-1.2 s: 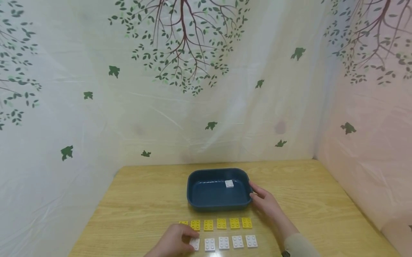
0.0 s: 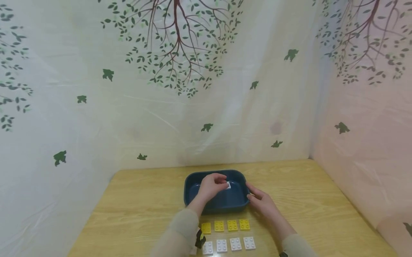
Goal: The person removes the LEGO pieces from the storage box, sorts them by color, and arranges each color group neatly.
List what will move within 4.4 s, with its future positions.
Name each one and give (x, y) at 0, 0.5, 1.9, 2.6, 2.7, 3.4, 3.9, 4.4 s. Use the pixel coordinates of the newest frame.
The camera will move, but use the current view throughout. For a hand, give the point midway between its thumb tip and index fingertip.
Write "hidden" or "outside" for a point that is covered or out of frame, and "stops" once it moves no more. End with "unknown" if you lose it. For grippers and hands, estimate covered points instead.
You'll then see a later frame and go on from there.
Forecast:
white square LEGO piece: (228, 186) (226, 184) (229, 192) (229, 193) (229, 194) (223, 188) (209, 196) (182, 210)
left hand: (229, 181) (227, 179) (230, 193) (231, 194) (230, 195) (225, 188) (212, 196) (185, 210)

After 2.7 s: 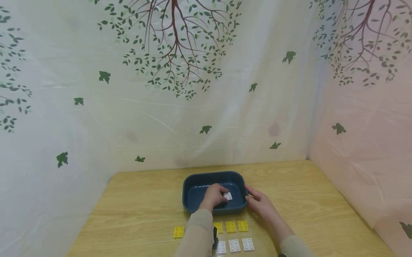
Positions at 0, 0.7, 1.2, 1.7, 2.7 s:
white square LEGO piece: (228, 196) (222, 190) (208, 198) (181, 213) (174, 248)
left hand: (229, 197) (224, 190) (211, 199) (185, 213) (175, 249)

